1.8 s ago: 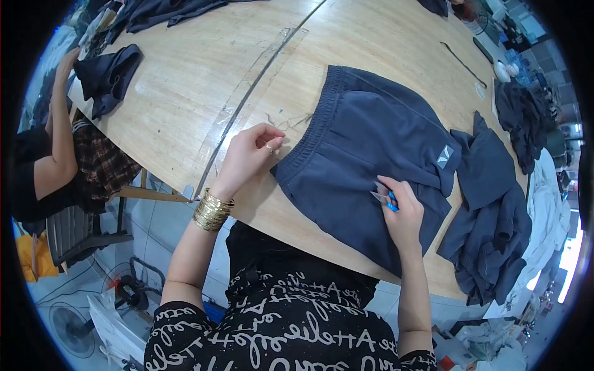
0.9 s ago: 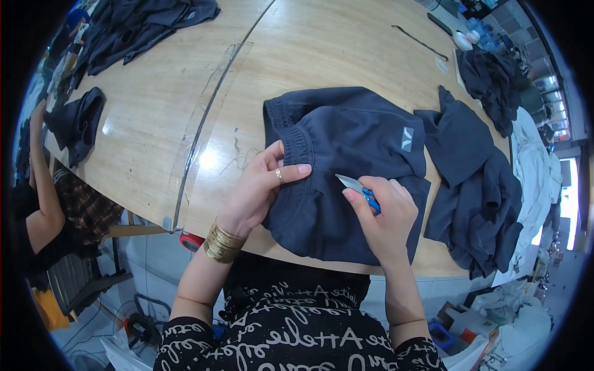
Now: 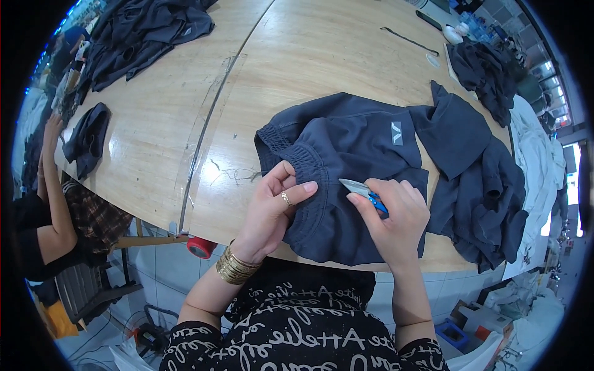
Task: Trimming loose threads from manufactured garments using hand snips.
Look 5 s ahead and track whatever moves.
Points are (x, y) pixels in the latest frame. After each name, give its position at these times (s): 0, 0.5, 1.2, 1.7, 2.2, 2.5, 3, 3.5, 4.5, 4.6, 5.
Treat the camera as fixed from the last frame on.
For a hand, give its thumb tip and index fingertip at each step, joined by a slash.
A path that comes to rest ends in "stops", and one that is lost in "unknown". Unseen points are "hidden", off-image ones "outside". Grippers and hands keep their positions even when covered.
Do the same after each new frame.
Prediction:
navy shorts: (345, 167) (346, 169) (346, 171) (340, 177) (351, 171) (331, 114) (317, 124) (316, 135) (344, 140) (342, 142) (352, 141)
blue-handled thread snips: (365, 193) (360, 198) (360, 198) (406, 201) (412, 116) (479, 78) (419, 196) (364, 181) (358, 233) (365, 235) (397, 183)
left hand: (312, 183)/(310, 168) (316, 192)/(302, 185) (315, 190)/(300, 183) (252, 183)/(255, 166) (280, 113)/(265, 105) (254, 59)/(250, 54) (218, 178)/(234, 168) (260, 177)/(272, 162) (269, 187)/(282, 173) (275, 195)/(284, 183) (308, 156)/(298, 158)
right hand: (350, 195)/(368, 188) (345, 204)/(364, 190) (346, 201)/(364, 191) (399, 200)/(405, 195) (401, 116)/(411, 110) (463, 67)/(466, 66) (420, 197)/(419, 192) (369, 179)/(360, 160) (350, 236)/(352, 212) (357, 236)/(360, 214) (388, 182)/(395, 183)

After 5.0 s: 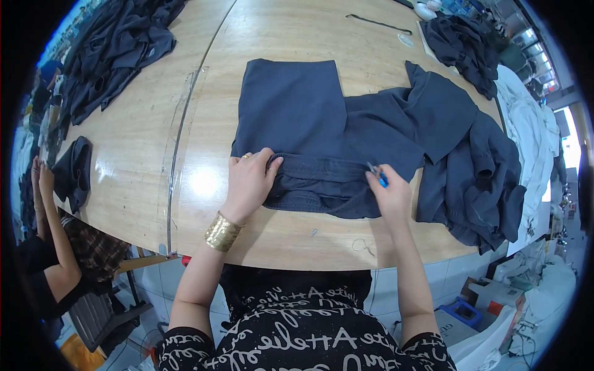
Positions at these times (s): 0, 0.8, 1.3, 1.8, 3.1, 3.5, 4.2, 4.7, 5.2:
blue-handled thread snips: (379, 175) (350, 210) (345, 211) (322, 211) (328, 209) (357, 205) (343, 210) (322, 203) (343, 199)
left hand: (281, 161)/(271, 164) (307, 208)/(308, 199) (299, 198)/(296, 198) (300, 195)/(297, 194) (283, 217)/(277, 220) (307, 233)/(310, 219) (298, 220)/(301, 219) stops
right hand: (369, 176)/(377, 175) (345, 211)/(344, 199) (339, 214)/(348, 204) (317, 218)/(332, 211) (324, 217)/(338, 208) (340, 207)/(348, 195) (331, 211)/(333, 201) (317, 206)/(324, 201) (326, 202)/(331, 205)

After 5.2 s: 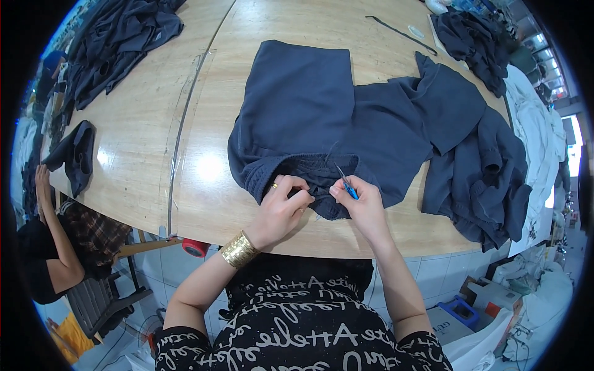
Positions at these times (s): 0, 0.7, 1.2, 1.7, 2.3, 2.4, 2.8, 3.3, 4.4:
blue-handled thread snips: (348, 185) (367, 236) (368, 193) (343, 207) (337, 207) (336, 207) (338, 208) (322, 195) (340, 183)
left hand: (303, 204)/(308, 200) (321, 193)/(321, 190) (323, 196)/(320, 193) (319, 184)/(313, 182) (319, 185)/(311, 183) (319, 185)/(312, 183) (310, 195)/(300, 192) (267, 241)/(260, 250) (302, 194)/(296, 187)
right hand: (331, 188)/(336, 191) (355, 234)/(361, 231) (349, 194)/(350, 193) (335, 210)/(347, 203) (329, 212)/(340, 208) (330, 212)/(341, 207) (332, 217)/(342, 209) (307, 195)/(311, 184) (316, 186)/(317, 189)

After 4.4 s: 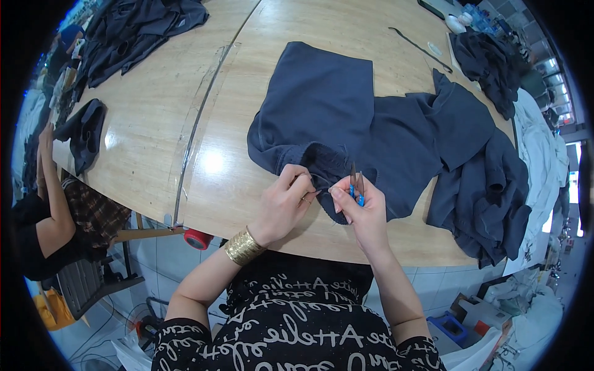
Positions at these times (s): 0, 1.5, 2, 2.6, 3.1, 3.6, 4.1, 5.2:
navy shorts: (343, 134) (343, 135) (344, 138) (349, 135) (348, 131) (351, 129) (349, 145) (358, 146)
blue-handled thread snips: (357, 187) (319, 196) (396, 196) (370, 206) (303, 191) (353, 204) (408, 146) (463, 214)
left hand: (317, 194)/(312, 187) (300, 180)/(295, 187) (205, 253)/(201, 255) (306, 215)/(304, 209) (281, 178)/(270, 153) (266, 152)/(274, 146) (306, 185)/(323, 157) (316, 202)/(327, 171)
right hand: (334, 188)/(334, 191) (319, 204)/(336, 199) (381, 197)/(392, 190) (360, 208)/(364, 197) (302, 194)/(301, 181) (329, 194)/(329, 184) (390, 137)/(387, 142) (438, 204)/(436, 208)

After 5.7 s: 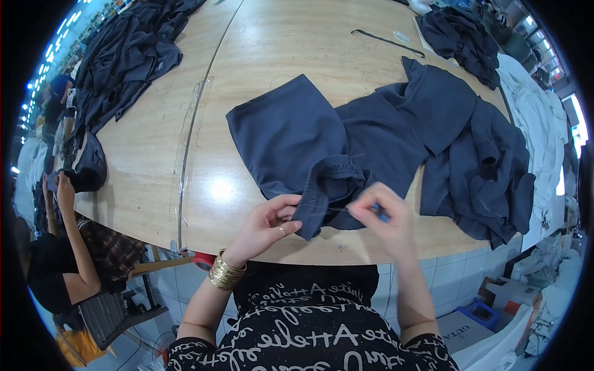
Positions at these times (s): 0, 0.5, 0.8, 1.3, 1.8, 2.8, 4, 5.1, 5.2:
navy shorts: (329, 156) (332, 156) (341, 158) (329, 153) (330, 158) (322, 153) (319, 173) stops
blue-handled thread snips: (379, 212) (423, 206) (372, 192) (412, 174) (402, 174) (390, 197) (382, 188) (360, 211) (355, 227)
left hand: (301, 224)/(308, 199) (299, 164)/(298, 149) (326, 163)/(318, 166) (236, 139)/(247, 139) (299, 188)/(324, 208) (278, 186)/(308, 177) (311, 187)/(323, 188) (320, 201)/(327, 175) (320, 196)/(325, 171)
right hand: (354, 215)/(359, 210) (411, 200)/(417, 193) (357, 194)/(379, 171) (392, 173)/(393, 169) (380, 167)/(379, 170) (390, 190)/(392, 204) (351, 188)/(359, 177) (335, 204)/(345, 188) (335, 211)/(340, 203)

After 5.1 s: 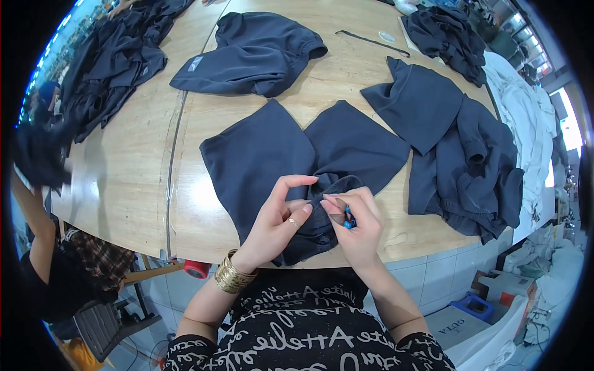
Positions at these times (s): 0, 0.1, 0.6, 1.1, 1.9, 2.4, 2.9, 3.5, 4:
blue-handled thread snips: (346, 215) (342, 232) (314, 285) (351, 220) (337, 212) (330, 215) (350, 209) (352, 204) (348, 211)
left hand: (306, 207)/(312, 181) (306, 202)/(310, 177) (299, 197)/(295, 175) (311, 216)/(313, 186) (311, 207)/(312, 184) (302, 199)/(302, 183) (300, 206)/(302, 190) (296, 205)/(300, 188) (296, 204)/(306, 189)
right hand: (322, 209)/(330, 193) (322, 216)/(326, 209) (312, 272)/(297, 263) (333, 213)/(329, 199) (335, 208)/(325, 200) (323, 217)/(318, 206) (335, 222)/(348, 188) (335, 212)/(345, 194) (335, 216)/(347, 196)

